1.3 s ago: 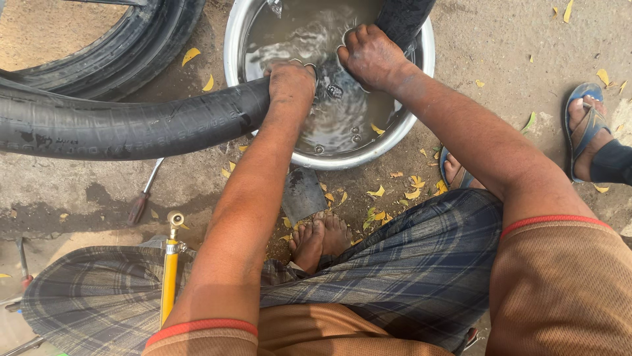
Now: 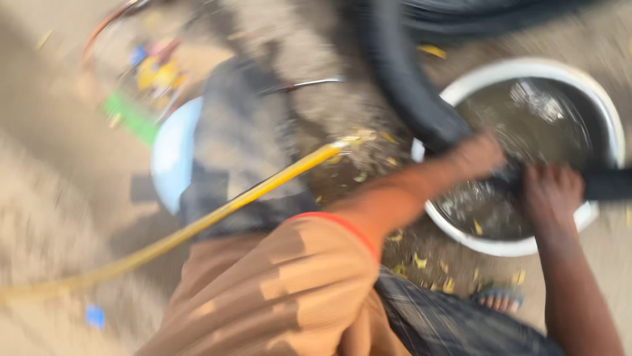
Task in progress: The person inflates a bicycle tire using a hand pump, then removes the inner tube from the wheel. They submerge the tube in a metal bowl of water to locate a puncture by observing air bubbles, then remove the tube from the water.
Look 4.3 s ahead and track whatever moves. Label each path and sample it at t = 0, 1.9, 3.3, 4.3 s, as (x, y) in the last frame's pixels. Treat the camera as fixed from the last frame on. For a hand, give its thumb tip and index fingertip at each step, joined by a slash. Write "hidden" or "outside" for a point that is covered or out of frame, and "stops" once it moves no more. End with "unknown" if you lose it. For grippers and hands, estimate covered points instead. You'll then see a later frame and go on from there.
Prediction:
black rubber inner tube: (439, 127) (436, 73) (417, 80) (383, 181)
right hand: (513, 184)/(530, 166) (503, 178)/(539, 144) (523, 179)/(552, 160) (264, 72)/(266, 70)

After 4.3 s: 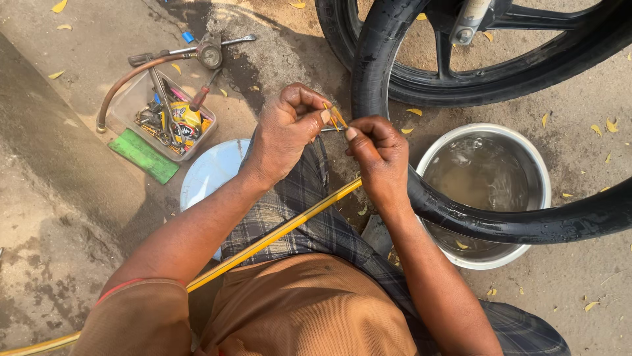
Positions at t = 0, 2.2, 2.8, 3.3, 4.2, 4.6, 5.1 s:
black rubber inner tube: (444, 213) (415, 170) (426, 174) outside outside outside outside
small yellow stick: (336, 118) hidden hidden outside hidden hidden outside
left hand: (327, 114)/(324, 108) (437, 203)/(462, 183) (437, 206)/(474, 189) (563, 287)/outside (622, 176)/outside (593, 151)/outside (594, 135)/outside

